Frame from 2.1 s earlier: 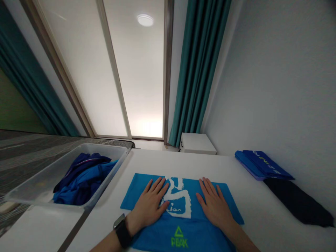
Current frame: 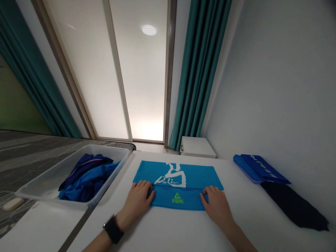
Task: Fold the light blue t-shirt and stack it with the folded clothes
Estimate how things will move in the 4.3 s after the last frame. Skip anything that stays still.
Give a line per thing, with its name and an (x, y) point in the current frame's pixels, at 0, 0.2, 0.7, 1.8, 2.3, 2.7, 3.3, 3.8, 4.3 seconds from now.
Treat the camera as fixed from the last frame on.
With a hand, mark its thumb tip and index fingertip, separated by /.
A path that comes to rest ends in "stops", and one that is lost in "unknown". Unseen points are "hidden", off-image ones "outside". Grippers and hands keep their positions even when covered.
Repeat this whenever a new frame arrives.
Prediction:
light blue t-shirt: (178, 183) (178, 183) (179, 183) (179, 187) (179, 206) stops
left hand: (154, 190)/(152, 193) (154, 192)/(152, 194) (149, 195)/(153, 189) (155, 196)/(153, 198) (142, 226)/(149, 229) (160, 217)/(161, 194) (164, 229)/(166, 201) (165, 230)/(169, 203) (156, 187)/(162, 181)
right hand: (202, 193)/(204, 197) (202, 194)/(205, 197) (207, 195)/(204, 192) (204, 197)/(204, 200) (225, 233)/(219, 241) (200, 222)/(196, 203) (188, 228)/(191, 204) (195, 223)/(192, 202) (200, 197)/(194, 188)

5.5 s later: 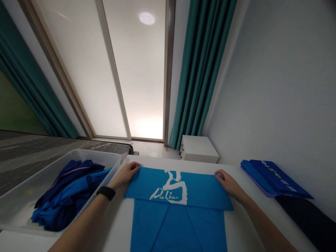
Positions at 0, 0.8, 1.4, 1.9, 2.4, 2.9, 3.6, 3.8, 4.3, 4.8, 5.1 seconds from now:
light blue t-shirt: (178, 209) (179, 225) outside outside (174, 251) outside (179, 251) outside outside outside (178, 241)
left hand: (141, 167)/(141, 167) (127, 178)/(127, 175) outside outside (120, 210)/(123, 211) (119, 215)/(118, 219) (118, 210)/(122, 208) (129, 209)/(129, 212) (128, 211)/(131, 205) (152, 240)/(157, 216) (154, 228)/(159, 205)
right hand: (217, 175)/(214, 176) (235, 191)/(233, 193) outside outside (222, 241)/(211, 227) (193, 242)/(188, 222) (194, 244)/(187, 221) (189, 245)/(183, 219) outside/(176, 225) (189, 246)/(187, 217) (187, 233)/(187, 208)

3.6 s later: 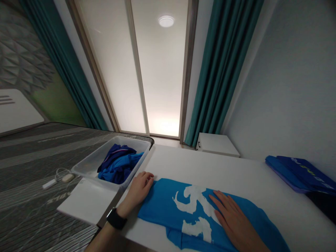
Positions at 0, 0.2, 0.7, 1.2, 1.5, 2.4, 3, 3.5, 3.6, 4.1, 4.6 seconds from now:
light blue t-shirt: (202, 214) (202, 215) (201, 216) (202, 216) (201, 208) (199, 198) (203, 200) (202, 198) (202, 198) (201, 208) (202, 207)
left hand: (154, 178)/(155, 178) (161, 179)/(160, 182) (160, 181)/(161, 178) (180, 202)/(183, 187) (181, 195)/(184, 181) (178, 187)/(180, 173) (162, 206)/(166, 201) (151, 190)/(154, 187) (151, 185)/(153, 182) (147, 208)/(151, 207) (157, 195)/(162, 185)
right hand: (214, 213)/(208, 197) (210, 212)/(205, 194) (204, 215)/(198, 197) (211, 212)/(208, 193) (208, 203)/(208, 187) (235, 195)/(239, 184) (243, 239)/(235, 221) (266, 225)/(259, 215) (269, 222)/(261, 212) outside/(265, 243) (257, 234)/(250, 227)

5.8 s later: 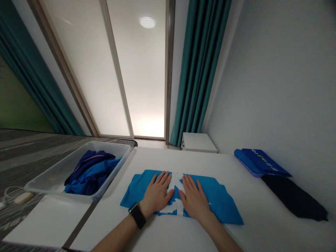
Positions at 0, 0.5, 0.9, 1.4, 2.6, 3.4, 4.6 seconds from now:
left hand: (174, 190)/(173, 176) (169, 205)/(170, 199) (160, 213)/(161, 212) (157, 211)/(156, 216) (158, 214)/(155, 221) (177, 195)/(179, 180) (156, 185)/(153, 172)
right hand: (179, 190)/(182, 178) (184, 203)/(180, 196) (199, 218)/(194, 217) (211, 218)/(208, 218) (212, 226)/(207, 229) (186, 197)/(183, 182) (203, 189)/(208, 178)

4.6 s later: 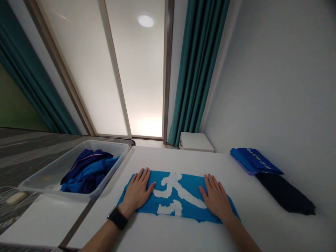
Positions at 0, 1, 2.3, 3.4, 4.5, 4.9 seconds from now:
light blue t-shirt: (176, 196) (176, 197) (177, 200) (178, 186) (178, 191) (178, 191)
left hand: (154, 183)/(151, 170) (151, 172)/(154, 172) (148, 180)/(144, 180) (141, 192)/(146, 192) (142, 189)/(146, 190) (143, 190)/(146, 191)
right hand: (200, 187)/(205, 176) (202, 179)/(198, 176) (211, 188)/(211, 191) (221, 204)/(213, 199) (217, 199)/(210, 192) (216, 199)/(209, 194)

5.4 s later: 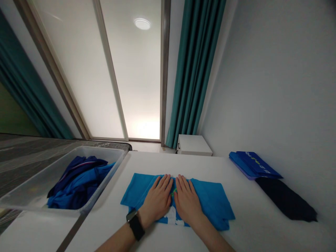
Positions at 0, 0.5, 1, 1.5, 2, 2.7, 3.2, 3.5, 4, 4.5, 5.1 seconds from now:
light blue t-shirt: (176, 200) (176, 199) (177, 201) (176, 200) (176, 199) (170, 193) (168, 195) (168, 195) (171, 192) (173, 196) (172, 197)
left hand: (169, 194)/(174, 180) (169, 195)/(174, 181) (171, 196)/(172, 180) (157, 194)/(158, 179) (164, 192)/(169, 177) (161, 194)/(162, 179) (164, 179)/(166, 174) (159, 180)/(163, 174) (162, 192)/(163, 182) (161, 199)/(165, 194) (165, 197)/(168, 182)
right hand: (174, 191)/(175, 177) (183, 194)/(188, 180) unknown

